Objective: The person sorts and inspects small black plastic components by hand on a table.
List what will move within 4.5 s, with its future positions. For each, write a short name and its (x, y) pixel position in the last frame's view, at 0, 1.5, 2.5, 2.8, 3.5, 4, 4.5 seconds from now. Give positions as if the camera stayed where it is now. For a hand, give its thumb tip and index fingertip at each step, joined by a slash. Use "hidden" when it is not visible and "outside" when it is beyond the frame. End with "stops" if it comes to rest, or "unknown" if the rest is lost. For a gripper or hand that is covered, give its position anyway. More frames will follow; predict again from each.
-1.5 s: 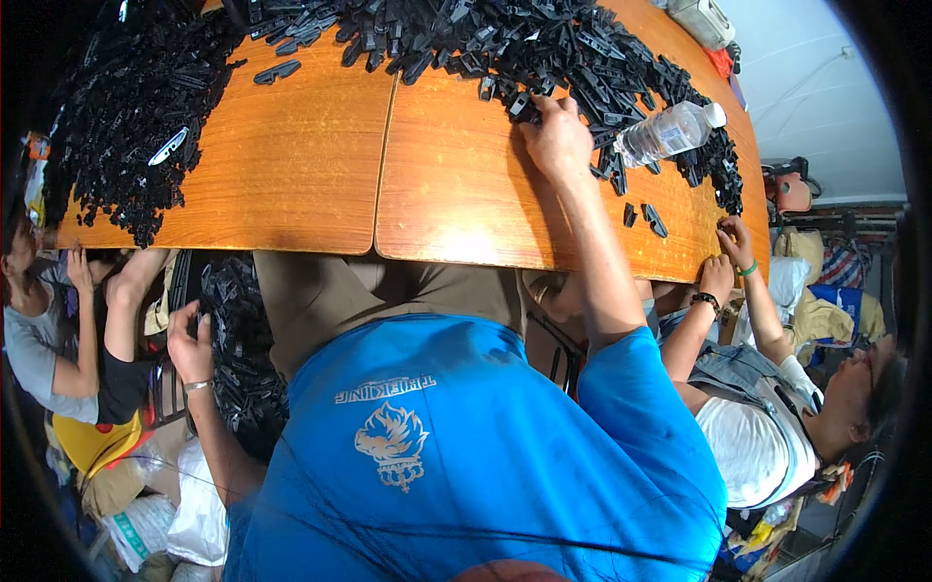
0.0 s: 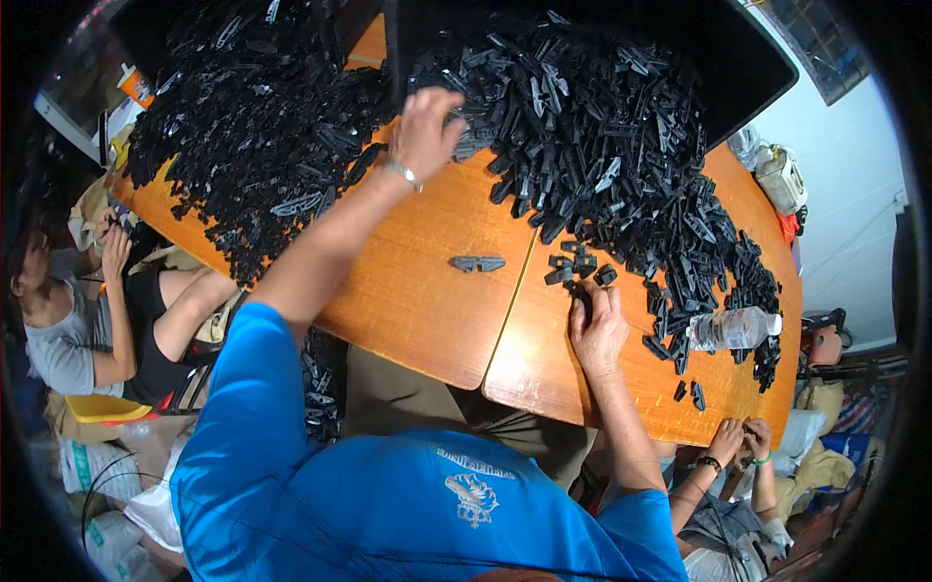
long black plastic clip: (476, 263) (487, 278) (459, 310) (466, 313) hidden hidden hidden
small black plastic lever: (577, 290) (597, 302) (500, 323) (495, 321) hidden hidden hidden
long black plastic clip: hidden (414, 265) (414, 265) (414, 265) (414, 265) (438, 288) (453, 309)
small black plastic lever: hidden hidden (560, 284) (560, 284) (562, 271) (550, 298) (536, 327)
left hand: (461, 123)/(460, 102) (490, 300)/(493, 290) (452, 330)/(452, 316) (451, 330)/(451, 319) (390, 292)/(399, 267) (428, 299)/(439, 280) (438, 312)/(440, 295)
right hand: (582, 301)/(588, 285) (580, 295)/(593, 287) (504, 337)/(508, 317) (498, 332)/(503, 315) (553, 276)/(566, 267) (541, 319)/(551, 310) (561, 326)/(557, 313)

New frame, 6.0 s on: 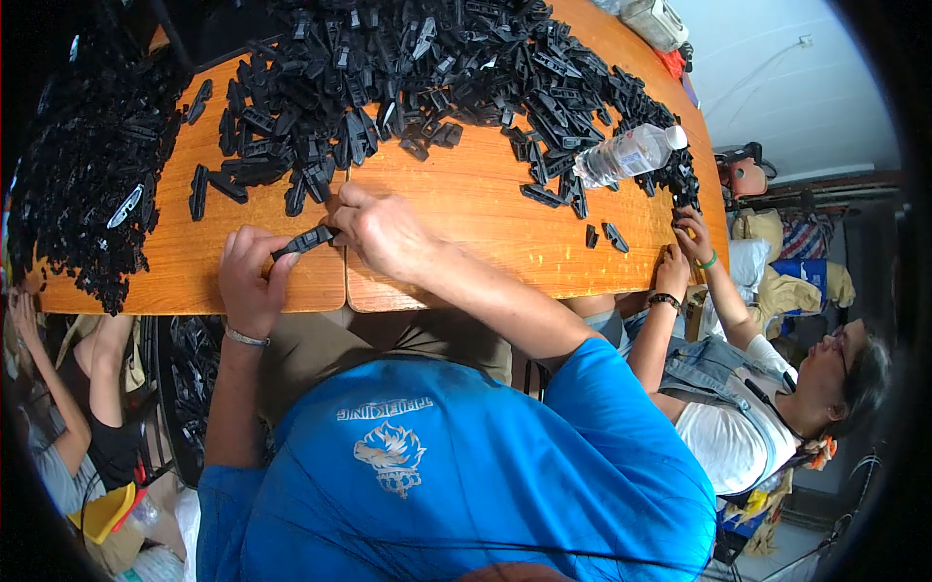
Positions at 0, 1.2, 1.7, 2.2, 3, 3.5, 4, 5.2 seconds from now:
long black plastic clip: (296, 194) (296, 194) (301, 206) (317, 235) (329, 242) (317, 250) (308, 247) hidden
small black plastic lever: hidden hidden hidden (395, 203) (371, 223) (347, 236) (322, 237) hidden
long black plastic clip: hidden (323, 188) (323, 188) (323, 188) (323, 188) (323, 188) (323, 188) (317, 206)
left hand: (292, 253)/(285, 244) (270, 219)/(263, 204) (308, 209)/(293, 203) (317, 246)/(306, 225) (305, 240)/(315, 216) (315, 257)/(305, 242) (317, 252)/(308, 238) (324, 208)/(311, 193)
right hand: (343, 237)/(336, 223) (419, 149)/(420, 135) (411, 192)/(412, 184) (399, 214)/(411, 198) (378, 237)/(381, 221) (352, 247)/(347, 231) (329, 247)/(322, 226) (439, 170)/(443, 152)

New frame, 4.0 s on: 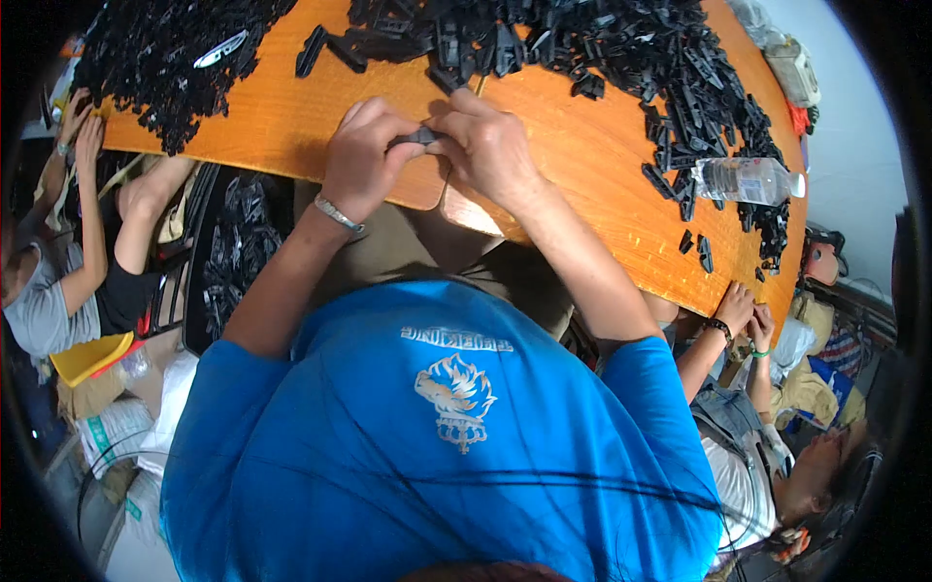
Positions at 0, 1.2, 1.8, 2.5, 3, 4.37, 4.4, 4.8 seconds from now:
long black plastic clip: (444, 80) (437, 103) (438, 126) (426, 118) hidden hidden hidden hidden
small black plastic lever: hidden (563, 103) (480, 120) (443, 115) hidden hidden hidden hidden
small black plastic lever: hidden hidden (563, 102) (563, 102) (563, 101) (509, 133) (511, 133) (509, 121)
left hand: (419, 149)/(416, 132) (441, 109)/(433, 88) (430, 133)/(432, 114) (423, 128)/(419, 114) (367, 109)/(388, 78) (456, 140)/(453, 126) (455, 140)/(452, 127) (455, 131)/(451, 116)
right hand: (434, 148)/(435, 123) (566, 117)/(576, 101) (479, 136)/(490, 116) (454, 123)/(450, 106) (562, 112)/(565, 90) (507, 145)/(512, 128) (509, 144)/(512, 128) (514, 131)/(515, 111)

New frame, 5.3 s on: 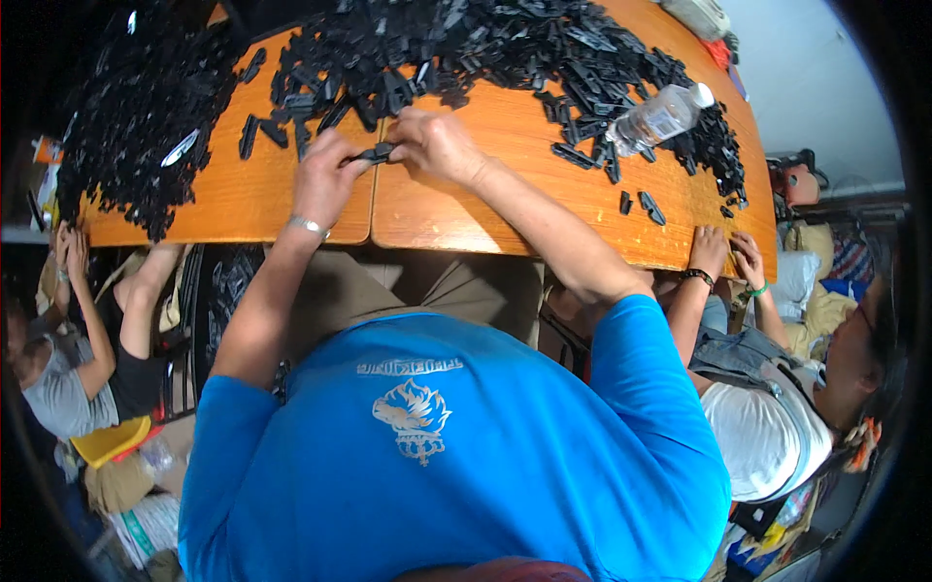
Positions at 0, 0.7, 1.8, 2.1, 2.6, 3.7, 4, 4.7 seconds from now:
long black plastic clip: (364, 112) (364, 112) (357, 139) (338, 138) (361, 165) hidden hidden hidden
small black plastic lever: hidden (548, 98) (452, 129) (440, 154) (407, 157) hidden hidden hidden
small black plastic lever: hidden hidden hidden hidden hidden (444, 110) (443, 134) hidden
left hand: (363, 164)/(354, 157) (213, 274)/(208, 263) (364, 158)/(368, 127) (344, 156)/(337, 118) (354, 173)/(351, 134) (266, 184)/(266, 165) (387, 119)/(395, 103) (389, 133)/(394, 126)
right hand: (397, 153)/(398, 139) (548, 107)/(556, 93) (451, 138)/(456, 126) (444, 167)/(445, 150) (410, 170)/(408, 153) (452, 119)/(443, 102) (445, 141)/(446, 128) (476, 181)/(459, 159)

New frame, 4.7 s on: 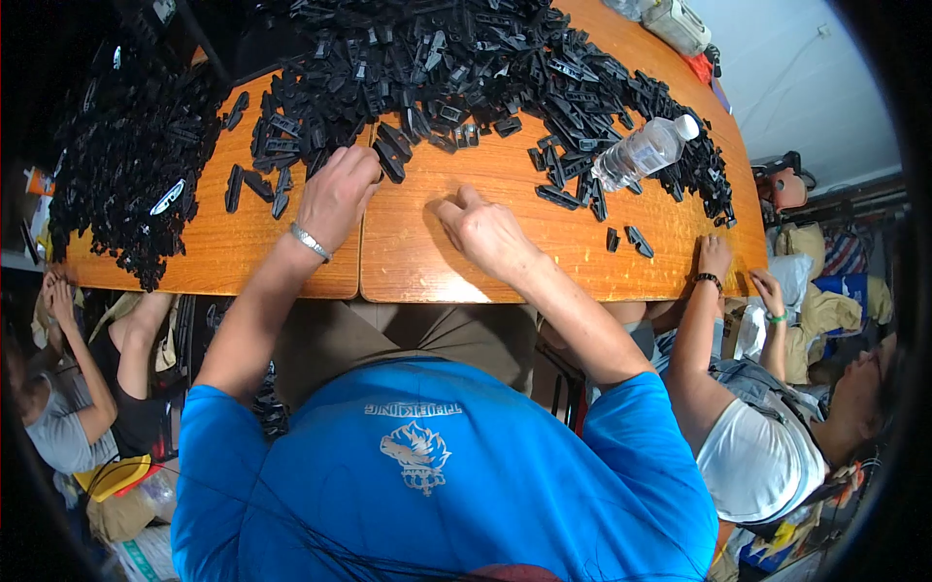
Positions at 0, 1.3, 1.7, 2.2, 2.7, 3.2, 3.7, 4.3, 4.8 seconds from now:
long black plastic clip: (374, 170) (357, 229) hidden hidden hidden hidden hidden hidden hidden
long black plastic clip: (389, 162) (389, 162) (389, 162) (391, 160) (413, 187) (398, 194) (401, 193) (410, 205) (403, 208)
small black plastic lever: hidden hidden (439, 144) (448, 159) (456, 175) (431, 186) (440, 181) (449, 199) (417, 207)
left hand: (368, 185)/(372, 178) (348, 235)/(344, 226) (278, 236)/(273, 213) (410, 163)/(383, 149) (405, 192)/(405, 179) (390, 203)/(386, 188) (407, 217)/(404, 190) (406, 208)/(403, 184) (399, 217)/(394, 204)
right hand: (458, 228)/(439, 207) (385, 233)/(379, 217) (436, 157)/(437, 138) (462, 187)/(456, 171) (455, 187)/(464, 171) (429, 199)/(430, 178) (432, 192)/(440, 177) (448, 215)/(452, 196) (426, 211)/(426, 192)

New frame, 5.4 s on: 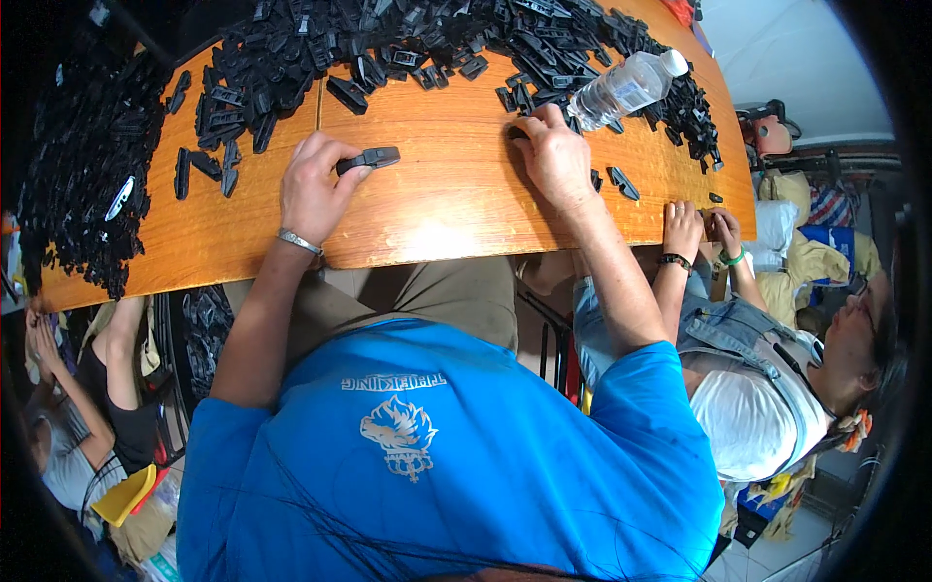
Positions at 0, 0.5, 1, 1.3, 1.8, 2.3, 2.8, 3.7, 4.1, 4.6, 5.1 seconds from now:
small black plastic lever: (515, 132) (473, 108) stops
right hand: (519, 145)/(521, 129) (535, 113)/(536, 97) (537, 75)/(527, 69) (535, 69)/(530, 68) (498, 80)/(504, 72) (542, 63)/(541, 57) (555, 60)/(556, 57) (544, 37)/(545, 33) (505, 11)/(510, 10) (495, 16)/(502, 13) (500, 25)/(509, 21)

